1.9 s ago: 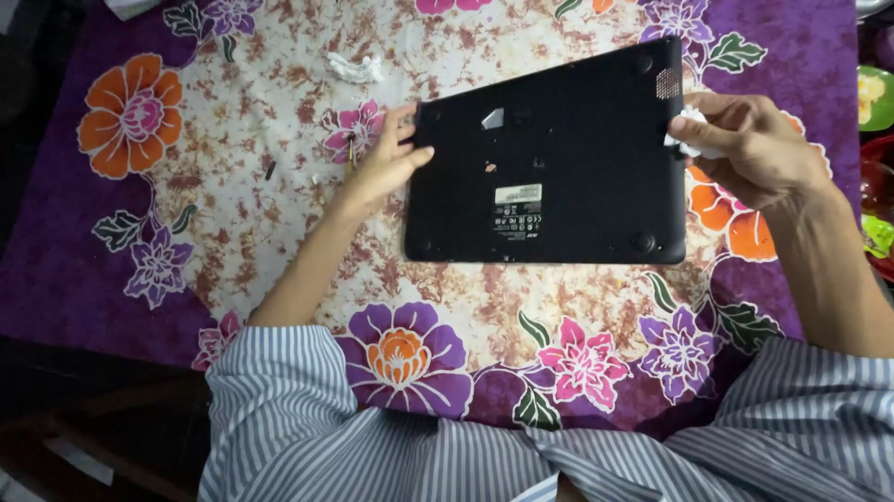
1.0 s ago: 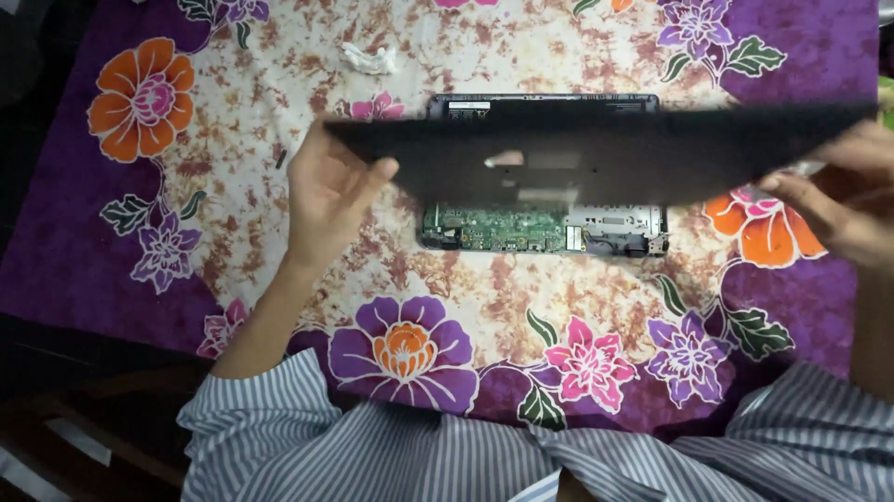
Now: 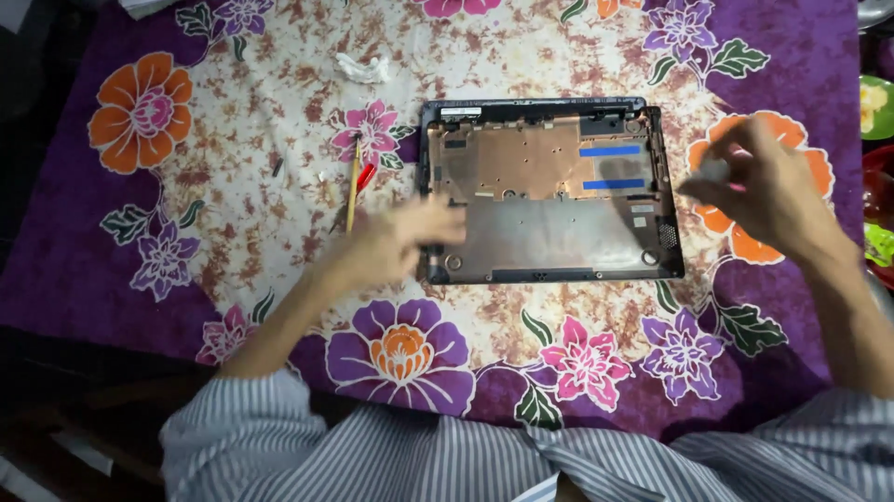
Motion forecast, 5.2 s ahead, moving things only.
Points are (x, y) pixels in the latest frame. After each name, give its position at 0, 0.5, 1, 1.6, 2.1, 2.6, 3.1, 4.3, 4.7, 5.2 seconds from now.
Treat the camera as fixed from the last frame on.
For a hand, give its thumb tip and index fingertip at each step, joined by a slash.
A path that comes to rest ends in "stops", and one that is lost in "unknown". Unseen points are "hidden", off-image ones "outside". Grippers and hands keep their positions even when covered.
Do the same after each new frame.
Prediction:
small crumpled white tissue: (712, 173) (485, 180) (472, 178) (477, 150) (428, 176) (435, 194) (424, 220) (451, 238) (481, 214) (446, 173)
left hand: (399, 247)/(461, 233) (447, 114)/(445, 111) (446, 118)/(442, 120) (443, 121)/(441, 119) (445, 120)/(442, 121) (447, 117)/(441, 124) (445, 120)/(440, 125) (449, 121)/(442, 125) (447, 120)/(442, 123) (441, 117)/(439, 121)
right hand: (687, 195)/(719, 154) (501, 216)/(489, 196) (467, 200)/(470, 187) (481, 146)/(477, 139) (430, 186)/(430, 180) (443, 206)/(436, 204) (445, 217)/(421, 229) (469, 235)/(459, 252) (480, 216)/(491, 226) (451, 189)/(453, 189)

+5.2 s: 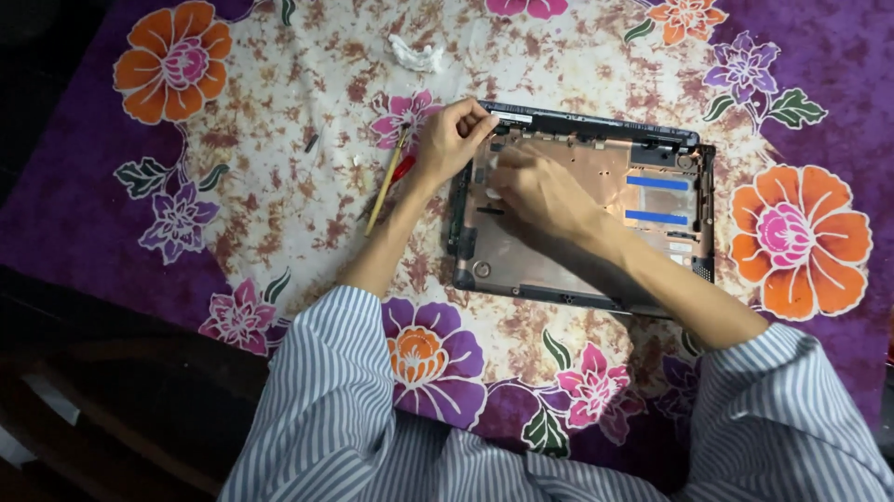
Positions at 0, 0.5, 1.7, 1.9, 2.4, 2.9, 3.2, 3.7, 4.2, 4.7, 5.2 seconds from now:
small crumpled white tissue: (493, 181) (482, 153) (511, 145) (507, 135) (504, 215) (498, 248) (552, 252) (618, 273) (577, 231) (655, 239) (657, 259)
right hand: (496, 198)/(497, 198) (484, 150)/(490, 164) (511, 158)/(508, 149) (525, 134)/(512, 133) (498, 227)/(513, 242) (510, 248)/(506, 262) (563, 279)/(548, 268) (670, 307)/(601, 276) (584, 247)/(587, 250) (651, 252)/(653, 244) (659, 276)/(659, 276)

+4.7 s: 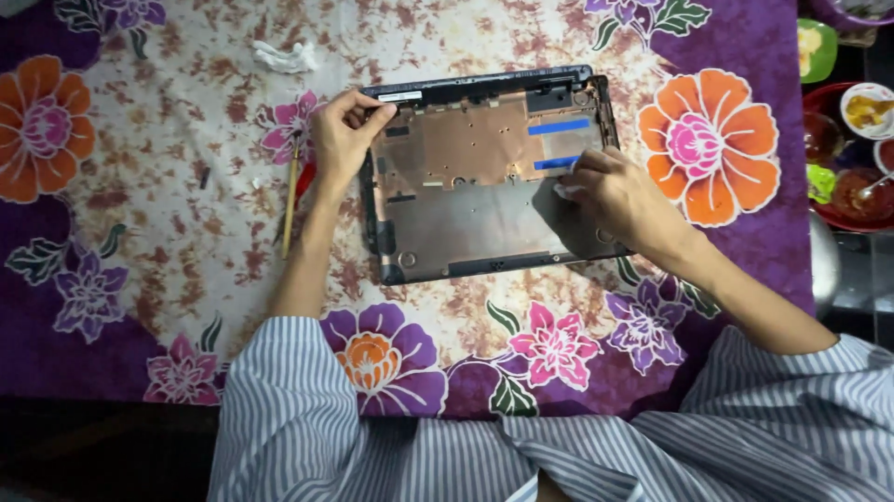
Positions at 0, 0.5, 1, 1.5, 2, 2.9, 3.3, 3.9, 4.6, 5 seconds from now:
small crumpled white tissue: (568, 184) (577, 204) (583, 240) (600, 182) (547, 155) (545, 147) (483, 140) (441, 161) (400, 175) (393, 158)
right hand: (568, 198)/(567, 190) (583, 219)/(584, 220) (591, 244)/(587, 235) (619, 186)/(609, 181) (545, 159)/(542, 142) (550, 155)/(547, 150) (468, 157)/(477, 148) (441, 173)/(443, 169) (383, 179)/(385, 175) (382, 162)/(385, 161)

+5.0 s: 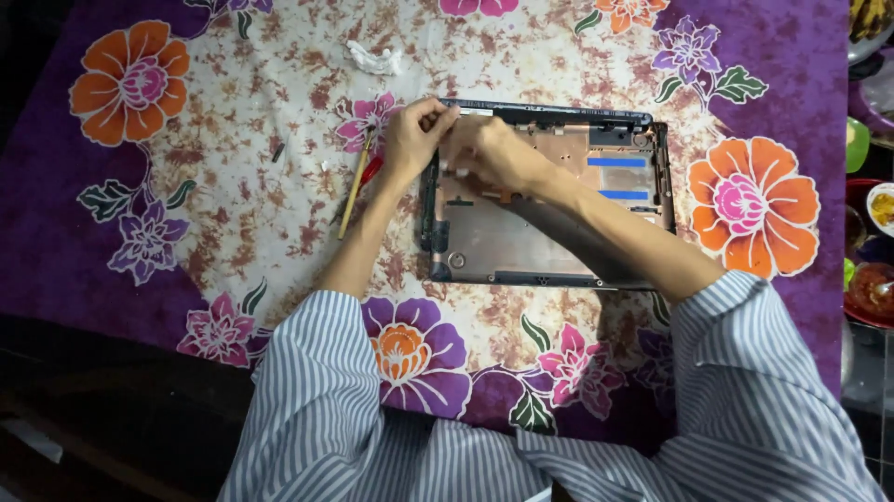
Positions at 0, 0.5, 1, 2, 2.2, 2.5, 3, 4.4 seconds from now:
small crumpled white tissue: (460, 167) (504, 156) (510, 191) (589, 189) (584, 186) (576, 157) hidden (609, 162)
right hand: (448, 169)/(451, 168) (495, 158)/(500, 154) (514, 190)/(514, 188) (585, 188)/(582, 181) (583, 174)/(580, 175) (580, 157)/(574, 150) (580, 133)/(571, 145) (601, 161)/(604, 160)

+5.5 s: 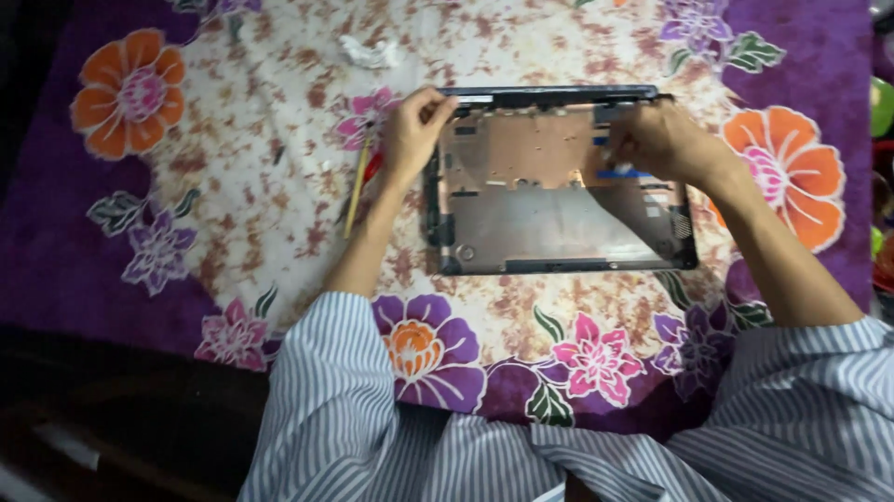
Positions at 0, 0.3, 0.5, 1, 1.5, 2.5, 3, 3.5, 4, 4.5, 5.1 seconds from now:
small crumpled white tissue: (619, 163) (490, 174) (390, 181) (370, 167) (354, 155) stops
thin wooden-handled brush: (358, 187) (358, 187) (358, 187) (358, 187) (399, 167) (490, 122) (489, 108) (480, 97) (483, 155) (480, 145) (486, 96)
left hand: (456, 99)/(446, 115) (452, 100)/(444, 120) (453, 113)/(464, 105) (462, 96)/(456, 105) (449, 90)/(449, 92) (433, 91)/(450, 110) (430, 89)/(452, 107) (426, 85)/(452, 105) (426, 88)/(453, 109) (423, 86)/(453, 109) (432, 91)/(451, 112)
right hand: (626, 146)/(610, 154) (492, 169)/(500, 171) (373, 158)/(380, 167) (349, 181)/(354, 186) (359, 142)/(364, 142) (466, 121)/(469, 124) (465, 115)/(463, 113) (467, 110)/(469, 110) (478, 154)/(483, 155) (478, 137)/(479, 140) (459, 124)/(460, 131)

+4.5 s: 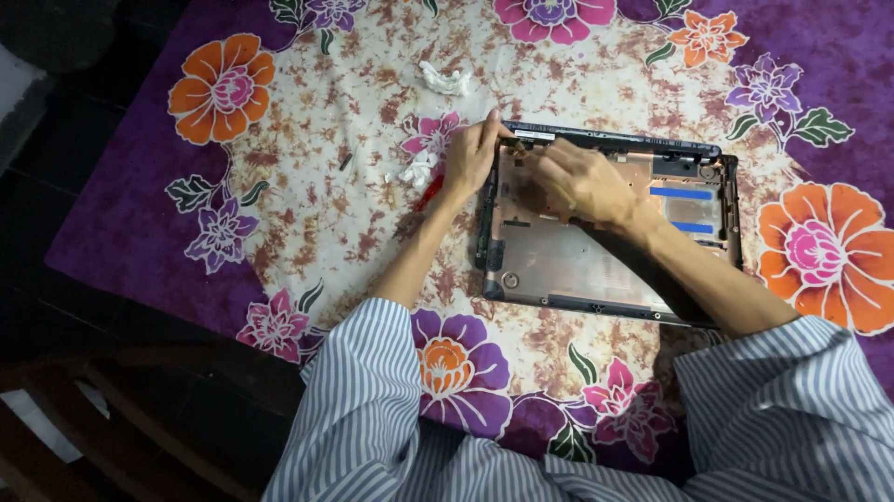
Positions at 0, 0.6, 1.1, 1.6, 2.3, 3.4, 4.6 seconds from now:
thin wooden-handled brush: (539, 177) (555, 133) (547, 153) (535, 193) (524, 241) (523, 252) (565, 252)
left hand: (492, 115)/(515, 139) (499, 121)/(513, 142) (519, 135)/(513, 144) stops
right hand: (539, 169)/(539, 172) (524, 154)/(523, 161) (520, 173)/(522, 174) (510, 208)/(505, 209) (503, 269)/(500, 266) (512, 275)/(521, 282) (557, 283)/(569, 293)

